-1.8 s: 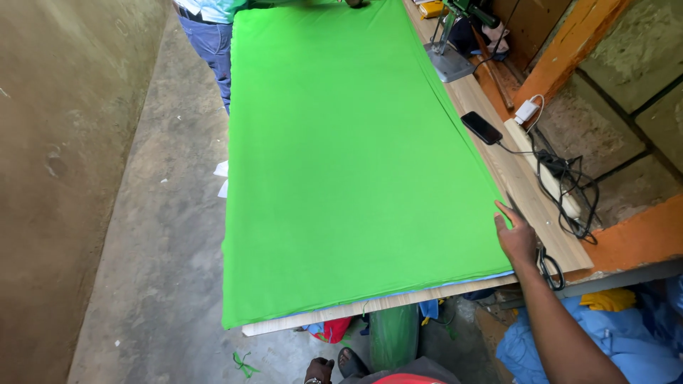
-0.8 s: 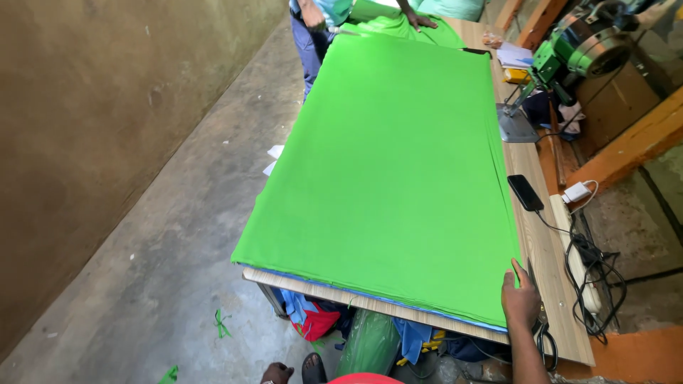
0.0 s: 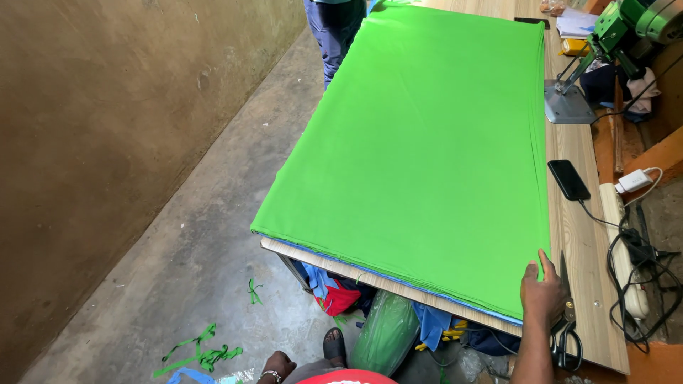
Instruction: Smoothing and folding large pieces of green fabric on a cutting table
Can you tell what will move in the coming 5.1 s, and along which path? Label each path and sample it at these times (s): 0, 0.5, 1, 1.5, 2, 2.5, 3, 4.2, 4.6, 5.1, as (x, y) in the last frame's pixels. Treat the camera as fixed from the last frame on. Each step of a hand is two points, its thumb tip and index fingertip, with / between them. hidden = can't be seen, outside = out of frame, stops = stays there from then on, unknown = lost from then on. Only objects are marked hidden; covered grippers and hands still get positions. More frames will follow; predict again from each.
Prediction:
large green fabric sheet: outside outside outside outside outside (277, 147) (267, 192) (277, 195) (286, 171) (246, 175)
left hand: (296, 365)/(291, 365) (282, 336)/(277, 334) (243, 325)/(241, 331) (211, 338)/(207, 346) (205, 262)/(210, 272) (146, 162)/(164, 151) (149, 251)/(154, 257) (205, 230)/(213, 219) (119, 219)/(122, 212) (155, 224)/(161, 218)
right hand: (532, 263)/(540, 251) (522, 262)/(536, 253) (226, 297)/(226, 288) (165, 298)/(167, 285) (217, 266)/(223, 250) (178, 135)/(181, 142) (212, 224)/(214, 223) (233, 229)/(263, 227) (324, 232)/(327, 225) (238, 239)/(240, 238)

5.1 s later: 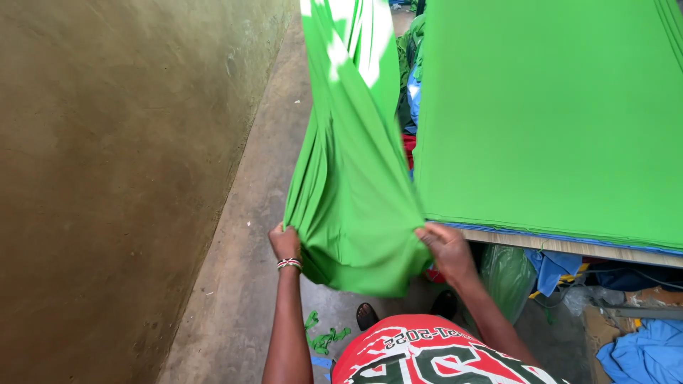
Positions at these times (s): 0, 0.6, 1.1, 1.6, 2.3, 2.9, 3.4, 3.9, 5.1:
large green fabric sheet: (354, 160) (351, 139) (367, 93) (405, 80) (468, 90) (443, 79) (408, 93) (422, 109) (374, 149)
left hand: (291, 230)/(290, 222) (353, 197)/(346, 192) (389, 158)/(380, 161) (394, 226)/(389, 209) (414, 167)/(412, 165) (361, 209)/(363, 205) (406, 218)/(399, 235) (377, 217)/(381, 222) (394, 225)/(403, 226)
right hand: (425, 231)/(421, 229) (394, 230)/(402, 239) (388, 238)/(398, 246) (411, 227)/(412, 228) (416, 228)/(415, 235) (452, 208)/(463, 218) (414, 235)/(416, 239) (439, 234)/(439, 232) (405, 237)/(402, 229)

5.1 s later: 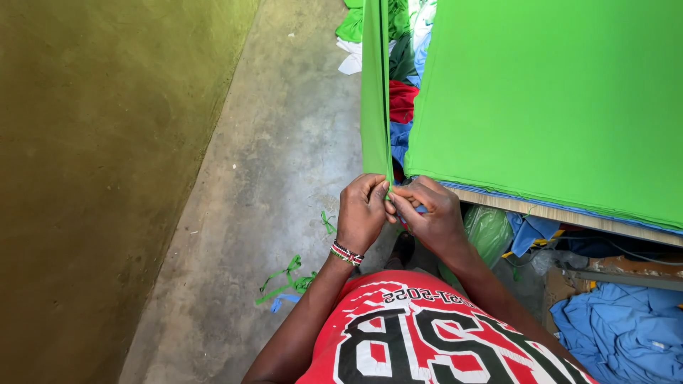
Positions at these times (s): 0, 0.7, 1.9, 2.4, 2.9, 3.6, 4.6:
large green fabric sheet: (375, 96) (380, 87) (134, 28) (271, 14) (506, 17) (613, 26) (589, 65)
right hand: (394, 196)/(392, 187) (380, 203)/(390, 210) (360, 198)/(355, 197) (481, 187)/(479, 195) (655, 184)/(659, 185) outside outside

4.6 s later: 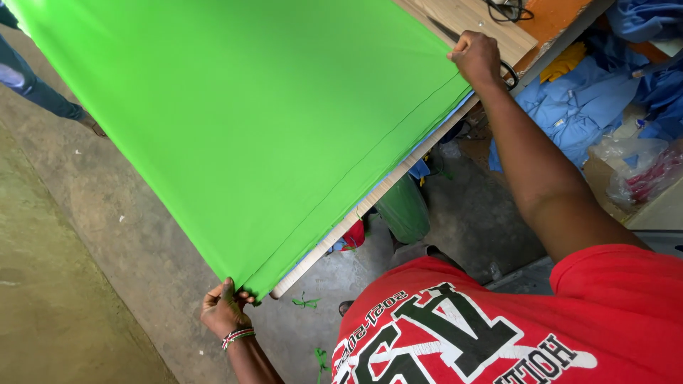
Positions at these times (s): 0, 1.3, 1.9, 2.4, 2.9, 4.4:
large green fabric sheet: (245, 101) (284, 148) (324, 125) (296, 120) (276, 114) (273, 97)
left hand: (229, 280)/(227, 287) (243, 294)/(240, 299) (226, 267)/(203, 269) (251, 240)/(220, 236) (253, 237)/(225, 234) (252, 239)/(226, 232)
right hand: (449, 56)/(456, 56) (467, 69)/(475, 68) (466, 63)/(477, 58) (468, 66)/(477, 62) (447, 63)/(457, 52) (358, 5)/outside

